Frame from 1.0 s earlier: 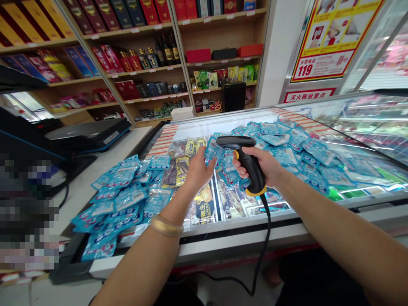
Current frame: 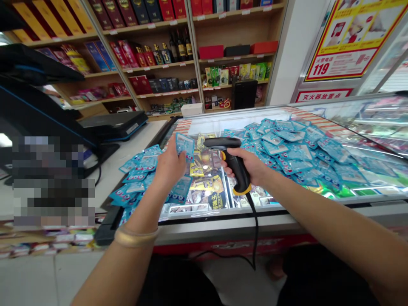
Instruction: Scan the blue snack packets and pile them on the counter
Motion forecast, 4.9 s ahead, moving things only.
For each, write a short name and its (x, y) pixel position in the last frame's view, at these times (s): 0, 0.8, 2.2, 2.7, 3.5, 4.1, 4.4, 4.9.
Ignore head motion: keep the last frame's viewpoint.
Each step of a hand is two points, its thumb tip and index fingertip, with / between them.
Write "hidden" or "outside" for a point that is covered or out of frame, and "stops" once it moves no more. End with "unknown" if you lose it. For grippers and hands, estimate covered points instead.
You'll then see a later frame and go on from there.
black and yellow barcode scanner: (234, 160) (245, 152) (270, 158) (268, 159) (226, 171) (229, 175) (258, 156) (283, 151)
blue snack packet: hidden hidden (225, 140) (227, 140) (175, 159) (173, 163) (177, 169) (177, 169)
left hand: (185, 154)/(177, 136) (208, 156)/(206, 149) (224, 145)/(221, 145) (225, 144)/(222, 145) (169, 160)/(164, 150) (177, 168)/(175, 161) (218, 156)/(216, 150) (258, 168)/(239, 157)
right hand: (224, 152)/(224, 159) (237, 143)/(235, 149) (262, 148)/(258, 154) (259, 150)/(256, 157) (216, 162)/(216, 169) (219, 165)/(218, 172) (251, 147)/(247, 153) (278, 141)/(273, 146)

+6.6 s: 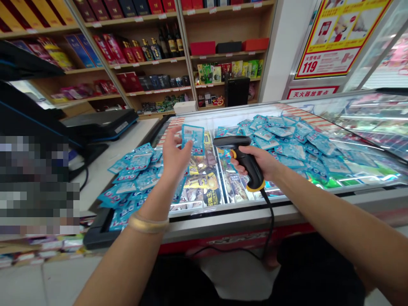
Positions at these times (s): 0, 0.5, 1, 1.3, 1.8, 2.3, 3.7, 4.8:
black and yellow barcode scanner: (244, 158) (206, 174) (224, 160) (264, 145) (268, 149) (268, 149) (266, 156) (196, 171)
blue snack packet: (193, 139) (151, 165) hidden hidden hidden hidden hidden hidden
blue snack packet: hidden hidden hidden hidden (239, 161) (235, 158) (227, 145) (145, 165)
left hand: (190, 143)/(183, 129) (159, 167)/(158, 163) (180, 155)/(182, 149) (228, 153)/(224, 150) (245, 170)/(232, 157) (238, 168)/(232, 152) (230, 150)/(225, 144) (153, 167)/(147, 158)
right hand: (236, 150)/(234, 157) (195, 166)/(196, 175) (215, 152)/(213, 159) (257, 136)/(252, 142) (262, 139)/(259, 145) (262, 140)/(258, 145) (259, 147)/(255, 152) (186, 163)/(185, 171)

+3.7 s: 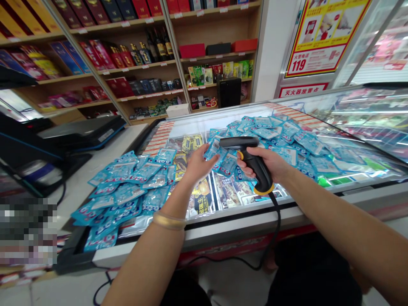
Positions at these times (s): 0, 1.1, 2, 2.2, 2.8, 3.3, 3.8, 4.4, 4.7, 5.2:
black and yellow barcode scanner: (252, 160) (179, 180) (256, 149) (256, 150) (255, 155) (256, 154) (193, 166) (186, 172) (226, 159) (327, 155)
blue snack packet: (215, 150) (127, 176) hidden hidden hidden hidden hidden hidden hidden hidden
blue snack packet: hidden hidden (227, 157) (221, 153) (219, 148) (217, 148) (138, 158) (138, 171) hidden hidden
left hand: (218, 155)/(212, 148) (135, 178)/(129, 167) (230, 167)/(217, 160) (221, 158)/(214, 156) (216, 151)/(209, 152) (213, 150)/(206, 148) (138, 158)/(137, 152) (139, 166)/(138, 160) (190, 154)/(190, 146) (300, 187)/(289, 166)
right hand: (244, 151)/(241, 157) (168, 172)/(167, 180) (250, 140)/(247, 145) (250, 140)/(247, 146) (248, 146)/(246, 152) (248, 145)/(242, 152) (183, 156)/(182, 164) (177, 163)/(175, 170) (216, 146)/(213, 154) (323, 143)/(314, 147)

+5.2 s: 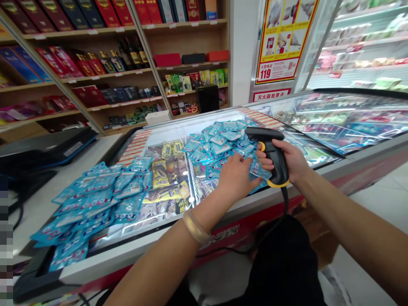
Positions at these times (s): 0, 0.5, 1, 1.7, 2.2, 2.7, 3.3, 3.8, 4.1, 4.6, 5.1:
black and yellow barcode scanner: (272, 151) (263, 153) (236, 151) (237, 149) (235, 147) (206, 159) (206, 160) (171, 164) (151, 179) (188, 158) (230, 145)
blue snack packet: (258, 171) (243, 164) (221, 160) hidden hidden hidden hidden hidden hidden hidden hidden
blue snack packet: hidden hidden hidden (215, 166) (184, 159) (177, 155) (180, 157) (136, 173) (105, 184) hidden hidden
left hand: (260, 180)/(252, 164) (245, 178)/(251, 168) (222, 169)/(230, 165) (222, 175)/(229, 170) (180, 148)/(185, 150) (178, 156)/(177, 156) (179, 156)/(181, 159) unknown
right hand: (268, 142)/(263, 146) (258, 144)/(253, 149) (231, 142)/(229, 147) (233, 140)/(228, 145) (230, 137)/(226, 141) (199, 151)/(196, 157) (199, 151)/(198, 158) (162, 156)/(159, 163) (142, 171)/(139, 178) (179, 149)/(176, 154) (225, 137)/(222, 142)

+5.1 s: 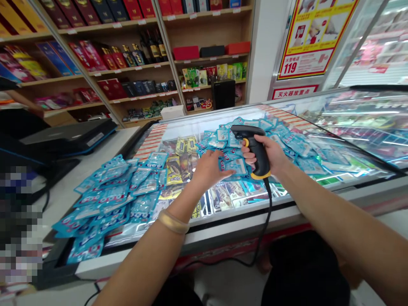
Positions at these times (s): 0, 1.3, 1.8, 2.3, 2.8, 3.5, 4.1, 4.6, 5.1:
black and yellow barcode scanner: (256, 147) (252, 156) (250, 158) (241, 157) (177, 169) (197, 161) (257, 146) (253, 150) (251, 153)
blue snack packet: (227, 160) (213, 152) (211, 152) (202, 148) (115, 170) hidden hidden hidden hidden
blue snack packet: hidden hidden hidden hidden hidden hidden (219, 161) (217, 168) (209, 151)
left hand: (233, 172)/(224, 158) (214, 158)/(210, 148) (213, 157)/(208, 148) (200, 153)/(198, 146) (115, 171)/(113, 163) (135, 158)/(128, 149) (225, 163)/(214, 156) (217, 163)/(211, 162) (206, 149)/(200, 151)
right hand: (251, 137)/(246, 142) (246, 146)/(242, 152) (243, 149)/(239, 155) (233, 147)/(228, 154) (169, 158)/(165, 166) (188, 151)/(185, 158) (252, 135)/(247, 140) (247, 139)/(242, 144) (245, 144)/(240, 149)

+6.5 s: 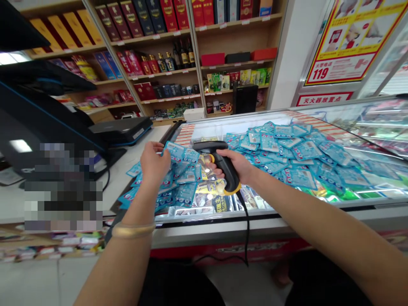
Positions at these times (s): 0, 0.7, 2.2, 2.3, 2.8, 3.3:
black and yellow barcode scanner: (221, 162) (237, 154) (275, 165) (275, 165) (275, 164) (231, 156)
blue snack packet: hidden hidden (228, 155) (228, 155) (228, 156) (169, 150)
left hand: (168, 152)/(165, 147) (190, 155)/(187, 147) (232, 146)/(224, 146) (231, 146)/(224, 146) (228, 147)/(223, 149) (167, 144)/(163, 143)
right hand: (215, 153)/(212, 160) (231, 143)/(227, 148) (268, 158)/(264, 165) (267, 158)/(264, 166) (268, 157)/(264, 164) (223, 148)/(221, 154)

